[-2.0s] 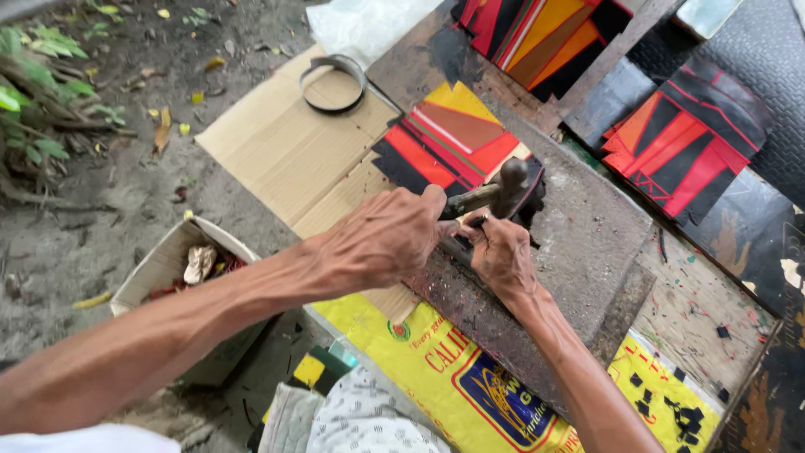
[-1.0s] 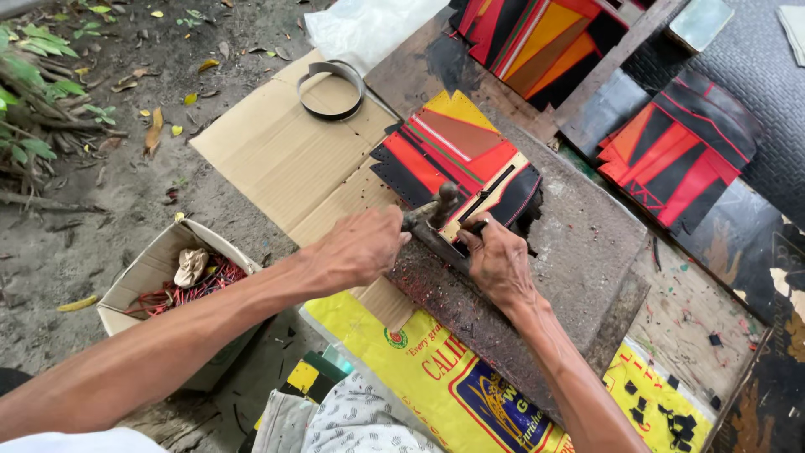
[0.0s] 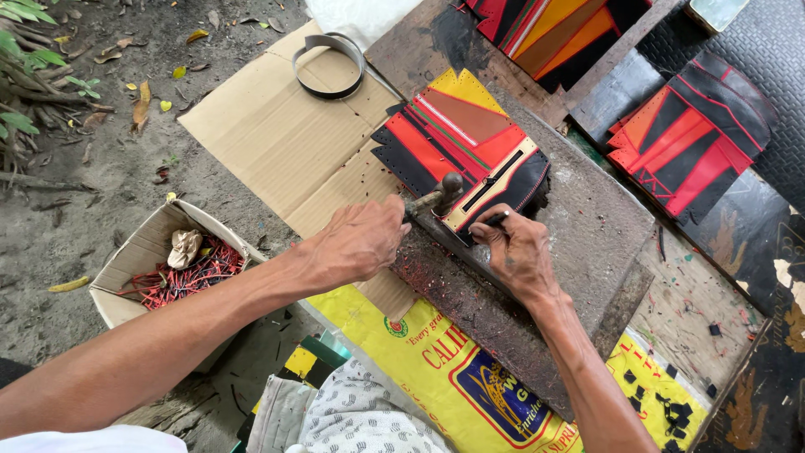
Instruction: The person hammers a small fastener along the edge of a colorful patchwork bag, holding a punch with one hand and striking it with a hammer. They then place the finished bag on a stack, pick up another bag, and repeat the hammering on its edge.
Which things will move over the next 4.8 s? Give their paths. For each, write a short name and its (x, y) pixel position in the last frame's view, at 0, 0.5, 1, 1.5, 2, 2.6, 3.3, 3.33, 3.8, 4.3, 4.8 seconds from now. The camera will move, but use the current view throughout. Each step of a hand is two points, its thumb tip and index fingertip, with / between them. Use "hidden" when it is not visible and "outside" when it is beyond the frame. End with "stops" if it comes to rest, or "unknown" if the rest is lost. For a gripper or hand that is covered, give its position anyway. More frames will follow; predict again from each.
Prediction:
ball-peen hammer with wooden handle: (423, 203) (493, 190) (481, 211) (465, 198) (427, 206) (427, 206) (428, 211) (428, 209) (482, 221) (479, 205) (502, 189)
small metal hole punch: (491, 220) (484, 226) (478, 224) (479, 221) (492, 217) (499, 226) (491, 237) (490, 237) (484, 233) stops
left hand: (406, 233)/(384, 225) (467, 224)/(434, 213) (454, 234)/(432, 222) (444, 226)/(413, 218) (411, 233)/(388, 226) (411, 234)/(389, 227) (411, 239)/(388, 230) (412, 237)/(389, 228) (467, 246)/(431, 234) (461, 232)/(424, 222) (481, 225)/(446, 205)
right hand: (479, 223)/(479, 224) (475, 228)/(478, 225) (471, 227)/(474, 226) (470, 230)/(472, 224) (482, 220)/(488, 225) (487, 226)/(488, 231) (474, 239)/(481, 238) (475, 238)/(481, 237) (469, 234)/(476, 225) stops

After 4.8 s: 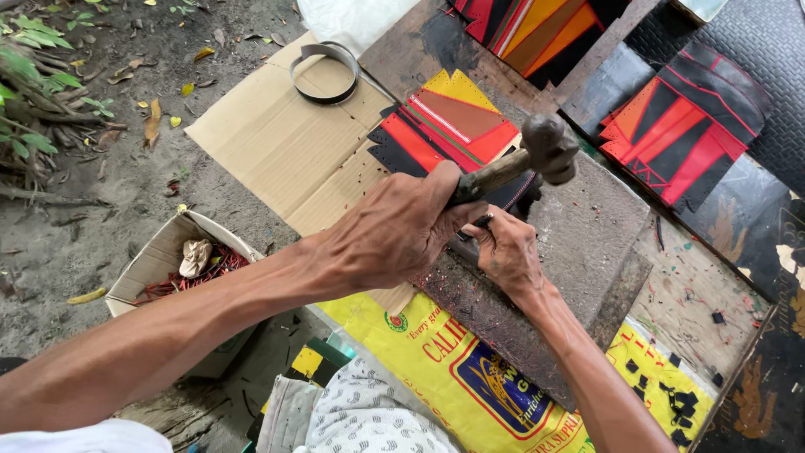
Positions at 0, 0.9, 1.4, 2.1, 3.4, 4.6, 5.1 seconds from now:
ball-peen hammer with wooden handle: (491, 175) (457, 199) (451, 196) (419, 228) (458, 346) stops
small metal hole punch: (478, 224) (478, 221) (477, 220) (546, 218) (530, 252) (641, 296) (667, 281)
patchwork bag with cream zipper strip: (450, 142) (450, 142) (450, 142) (450, 142) (467, 158) (604, 241) (627, 226)
left hand: (473, 211)/(439, 194) (450, 220)/(416, 211) (446, 223)/(417, 214) (406, 247)/(387, 239) (450, 278)/(465, 215) (583, 161)/(592, 173) (578, 120)/(614, 160)
right hand: (467, 223)/(477, 219) (467, 223)/(472, 219) (471, 224)/(474, 217) (558, 198)/(540, 213) (548, 221)/(532, 238) (626, 290)/(625, 282) (652, 279)/(657, 273)

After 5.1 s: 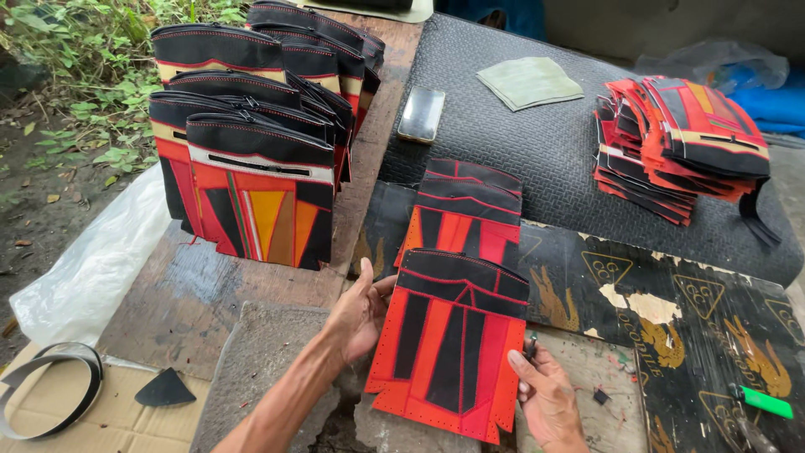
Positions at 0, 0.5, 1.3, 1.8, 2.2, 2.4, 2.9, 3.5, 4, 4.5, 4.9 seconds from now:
ball-peen hammer with wooden handle: outside outside outside outside outside outside outside outside outside (206, 390) (239, 380)
small metal hole punch: (530, 351) (545, 300) (521, 308) (561, 320) (391, 343) (362, 315) (364, 277) (413, 336) (412, 327) (417, 361) (429, 388)
patchwork bag with cream zipper strip: (450, 346) (470, 286) (463, 245) (465, 235) stops
patchwork bag with white zipper strip: (262, 195) (262, 195) (262, 195) (262, 195) (262, 195) (262, 195) (258, 212) (326, 353) (325, 334) (322, 375) (332, 386)
left hand: (364, 260)/(416, 277) (422, 265)/(433, 228) (421, 282)/(402, 231) (389, 279)/(379, 247) (272, 224)/(270, 197) (276, 192)/(278, 145) (260, 210)/(266, 178) (250, 360)/(205, 320) outside (215, 408)/(204, 415) (249, 408)/(232, 397)
right hand: (517, 357)/(518, 346) (530, 298)/(534, 289) (490, 312)/(519, 278) (531, 310)/(543, 298) (371, 338)/(368, 336) (341, 309)/(341, 298) (351, 269)/(354, 245) (389, 335)/(390, 338) (385, 332)/(398, 329) (387, 375)/(392, 348) (404, 400)/(414, 373)

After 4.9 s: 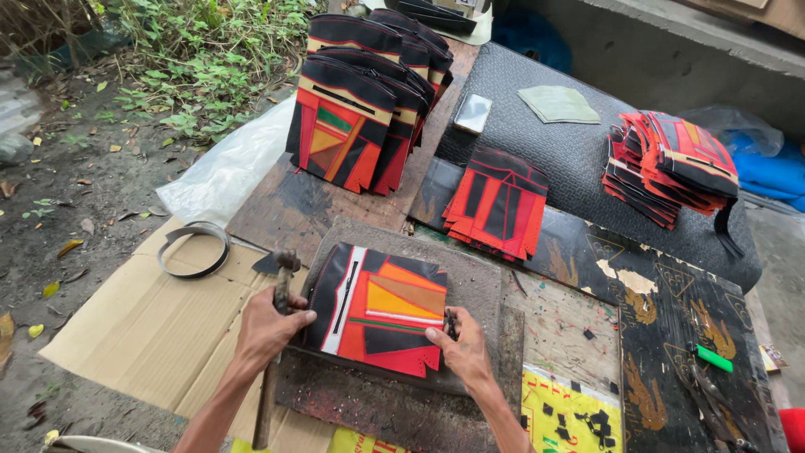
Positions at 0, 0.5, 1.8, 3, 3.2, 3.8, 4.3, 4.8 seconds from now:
ball-peen hammer with wooden handle: (279, 315) (283, 306) (302, 289) (250, 322) (260, 319) (279, 290) (289, 304) (297, 294)
small metal hole punch: (450, 326) (458, 323) (355, 306) (348, 312) (347, 313) (339, 314) stops
patchwork bag with white zipper strip: (375, 310) (385, 304) (390, 299) (378, 303) stops
left hand: (311, 312)/(297, 303) (319, 310)/(303, 303) (329, 316)/(309, 298) (285, 330)/(263, 334) (286, 328)/(268, 330) (300, 304)/(281, 308) (302, 318)/(284, 318) (303, 321)/(280, 319)
right hand: (430, 331)/(438, 315) (435, 327)/(447, 311) (342, 313)/(348, 313) (338, 317)/(336, 318) (335, 321)/(337, 319) (328, 319)/(331, 320) stops

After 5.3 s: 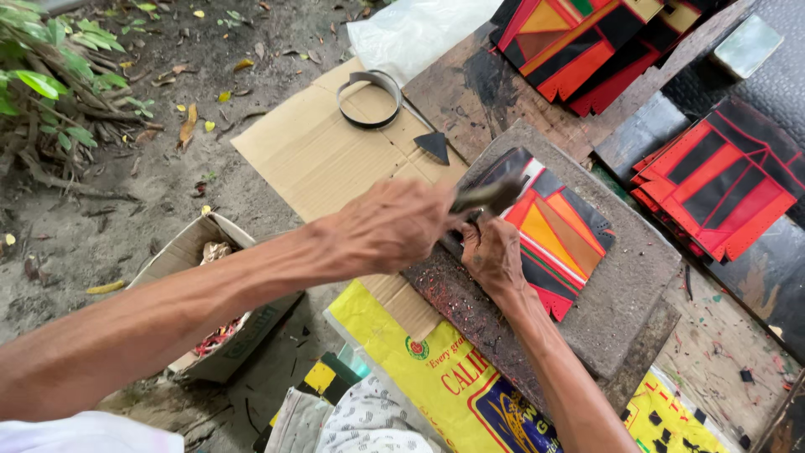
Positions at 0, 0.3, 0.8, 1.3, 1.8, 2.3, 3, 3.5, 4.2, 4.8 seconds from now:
ball-peen hammer with wooden handle: (468, 200) (531, 108) (457, 197) (443, 196) (458, 196) (488, 179) (473, 209) (466, 198) (488, 198) (520, 158)
left hand: (467, 211)/(438, 200) (504, 161)/(478, 159) (450, 220)/(418, 210) (440, 218)/(410, 207) (451, 218)/(420, 206) (477, 209)/(446, 200) (457, 232)/(434, 221) (453, 222)/(425, 210) (479, 223)/(445, 212) (498, 194)/(467, 191)
right hand: (465, 223)/(465, 219) (468, 221)/(467, 217) (461, 218)/(468, 216) (474, 218)/(474, 222) (471, 225)/(471, 224) (464, 226)/(471, 224) (464, 222)/(474, 224) (473, 221)/(476, 223) (479, 227)/(472, 225) (474, 227)/(479, 230)

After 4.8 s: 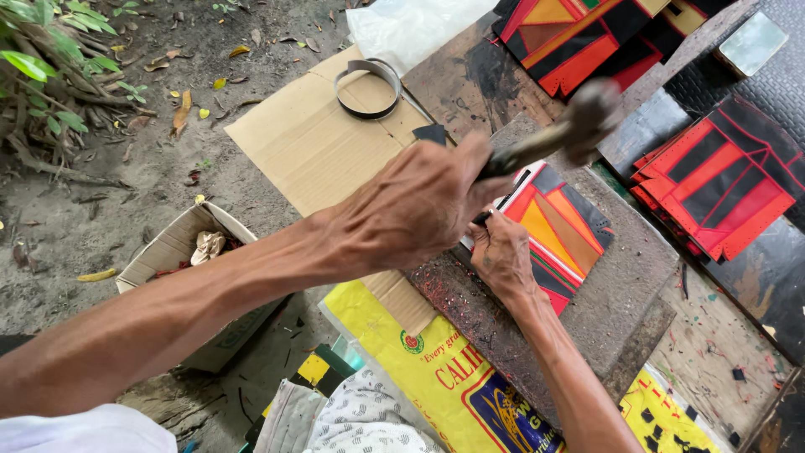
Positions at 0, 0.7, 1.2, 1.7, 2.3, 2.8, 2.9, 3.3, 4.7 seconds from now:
ball-peen hammer with wooden handle: (523, 151) (449, 181) (461, 177) (451, 157) (447, 189) (479, 208) (511, 182) (526, 162) (492, 210)
small metal hole punch: (481, 219) (511, 211) (508, 242) (496, 228) (491, 228) (486, 226) (484, 232) (482, 224) (495, 235)
left hand: (499, 187)/(467, 184) (445, 211)/(425, 198) (469, 225)/(442, 190) (451, 192)/(425, 175) (443, 218)/(413, 207) (476, 231)/(442, 222) (482, 222)/(453, 215) (489, 205)/(461, 200) (470, 238)/(435, 228)
right hand: (472, 221)/(477, 224) (499, 205)/(495, 216) (496, 239)/(495, 240) (490, 225)/(488, 231) (482, 231)/(484, 229) (482, 228)/(481, 224) (480, 227)/(483, 227) (471, 228)/(482, 228) (488, 236)/(488, 231)

